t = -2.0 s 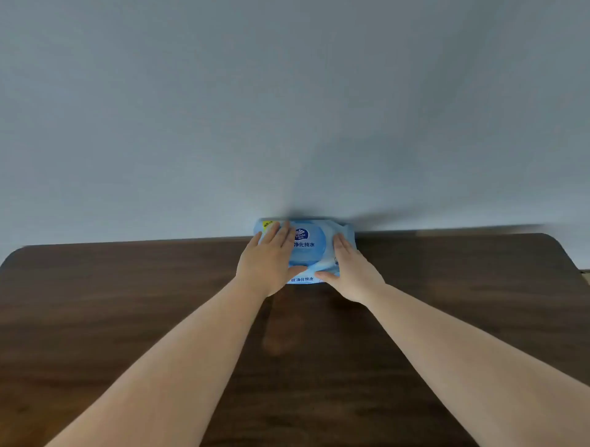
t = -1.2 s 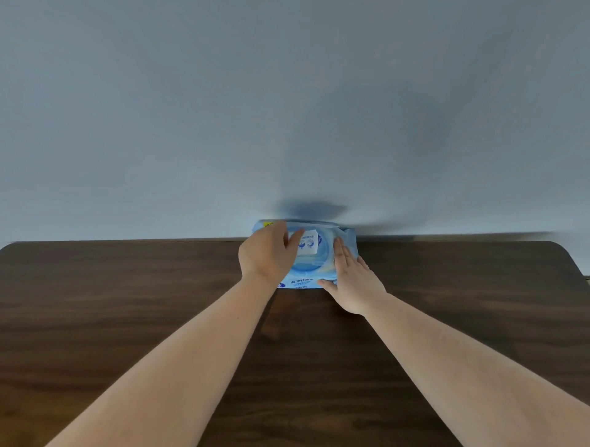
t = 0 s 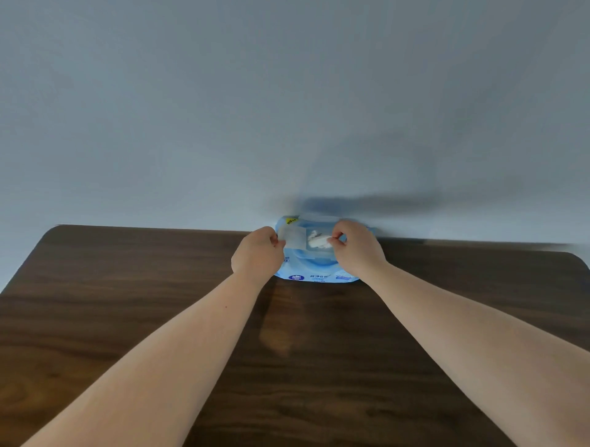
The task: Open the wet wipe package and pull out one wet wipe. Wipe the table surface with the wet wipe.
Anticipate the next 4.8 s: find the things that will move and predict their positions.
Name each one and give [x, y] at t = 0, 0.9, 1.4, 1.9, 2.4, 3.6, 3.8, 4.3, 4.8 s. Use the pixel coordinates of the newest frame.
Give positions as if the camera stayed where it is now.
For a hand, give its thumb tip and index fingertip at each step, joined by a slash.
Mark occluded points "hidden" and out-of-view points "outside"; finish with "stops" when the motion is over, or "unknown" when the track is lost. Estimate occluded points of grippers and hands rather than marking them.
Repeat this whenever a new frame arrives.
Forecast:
white wet wipe: [320, 241] [343, 257] [311, 295] [246, 378] [179, 353] [249, 323] [356, 329] [576, 373] [528, 368]
left hand: [275, 237]/[273, 247] [325, 249]/[317, 255] [278, 273]/[282, 274] [172, 355]/[165, 319] [99, 417]/[51, 377] [171, 400]/[144, 346] [275, 383]/[252, 323] [461, 397]/[434, 329] [446, 396]/[417, 329]
right hand: [333, 235]/[335, 239] [372, 246]/[373, 253] [332, 316]/[333, 323] [238, 362]/[234, 337] [156, 362]/[174, 321] [227, 327]/[247, 293] [335, 329]/[356, 300] [553, 363]/[582, 347] [506, 360]/[533, 342]

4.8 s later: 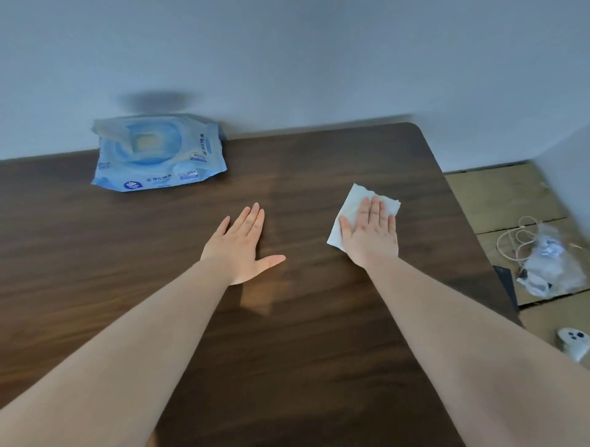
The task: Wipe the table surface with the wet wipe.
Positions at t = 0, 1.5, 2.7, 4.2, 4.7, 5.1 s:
white wet wipe: [363, 219] outside [403, 228] outside outside [108, 322]
left hand: [283, 253]/[263, 207] outside [283, 271]/[266, 228] outside outside outside
right hand: [344, 217]/[368, 198] outside [385, 224]/[408, 205] outside outside [75, 340]/[95, 290]

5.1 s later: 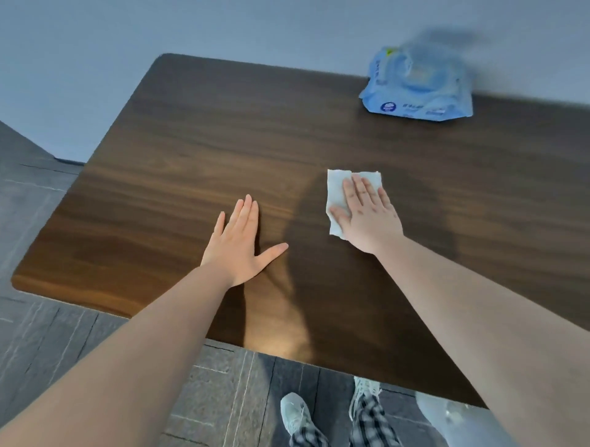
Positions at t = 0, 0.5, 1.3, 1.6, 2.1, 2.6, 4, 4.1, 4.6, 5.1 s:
white wet wipe: [354, 204] outside outside [451, 205] [238, 186] [145, 196] outside outside [566, 300] [257, 229]
left hand: [285, 244]/[253, 199] [485, 256]/[463, 202] [517, 259]/[494, 207] [373, 228]/[344, 185] [175, 267]/[120, 238] [172, 265]/[119, 234] [542, 324]/[504, 253] [544, 324]/[505, 253] [428, 294]/[386, 231] [210, 298]/[161, 253]
right hand: [334, 206]/[348, 177] [580, 248]/outside outside [430, 202]/[450, 177] [218, 193]/[230, 163] [119, 205]/[130, 175] outside outside [542, 290]/[577, 272] [234, 234]/[251, 202]

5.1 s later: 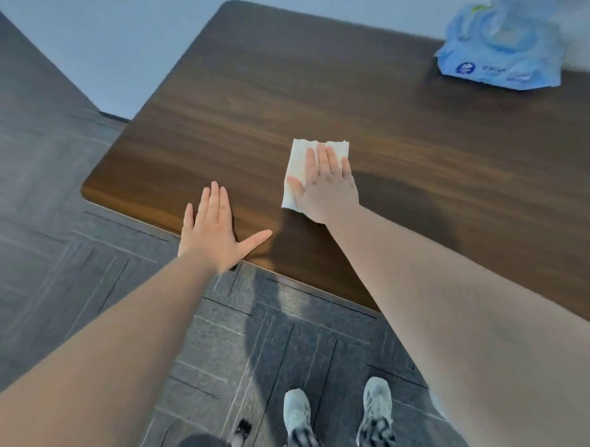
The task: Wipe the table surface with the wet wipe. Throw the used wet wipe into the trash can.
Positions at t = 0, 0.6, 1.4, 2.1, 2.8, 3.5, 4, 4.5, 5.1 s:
white wet wipe: [315, 175] [241, 171] outside outside [377, 209] [210, 206] [422, 265] outside outside
left hand: [268, 231]/[221, 185] [268, 230]/[219, 186] [508, 278]/[481, 218] outside/[567, 231] [275, 253]/[231, 197] [224, 262]/[172, 200] [357, 274]/[329, 198] outside outside
right hand: [293, 176]/[312, 148] [225, 182]/[231, 150] outside outside [354, 207]/[375, 177] [186, 216]/[199, 181] [394, 266]/[421, 230] outside outside

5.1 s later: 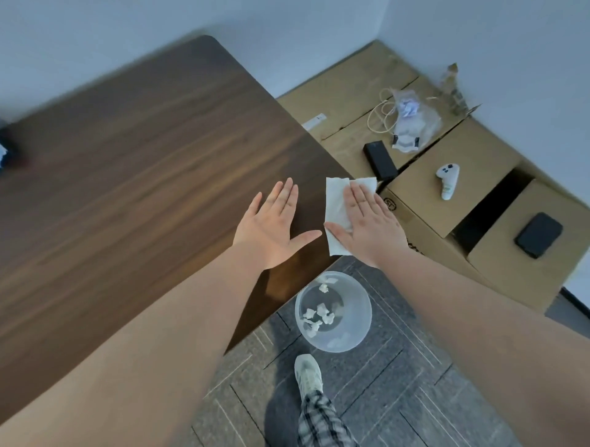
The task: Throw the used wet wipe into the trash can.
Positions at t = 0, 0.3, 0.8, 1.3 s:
white wet wipe: [350, 215] [380, 215] [376, 280] [336, 299]
left hand: [320, 227]/[298, 181] [355, 218]/[336, 174] [368, 222]/[350, 180] [367, 222]/[350, 180]
right hand: [328, 222]/[349, 183] [380, 207]/[384, 228] [375, 275]/[380, 288] [339, 303]/[341, 301]

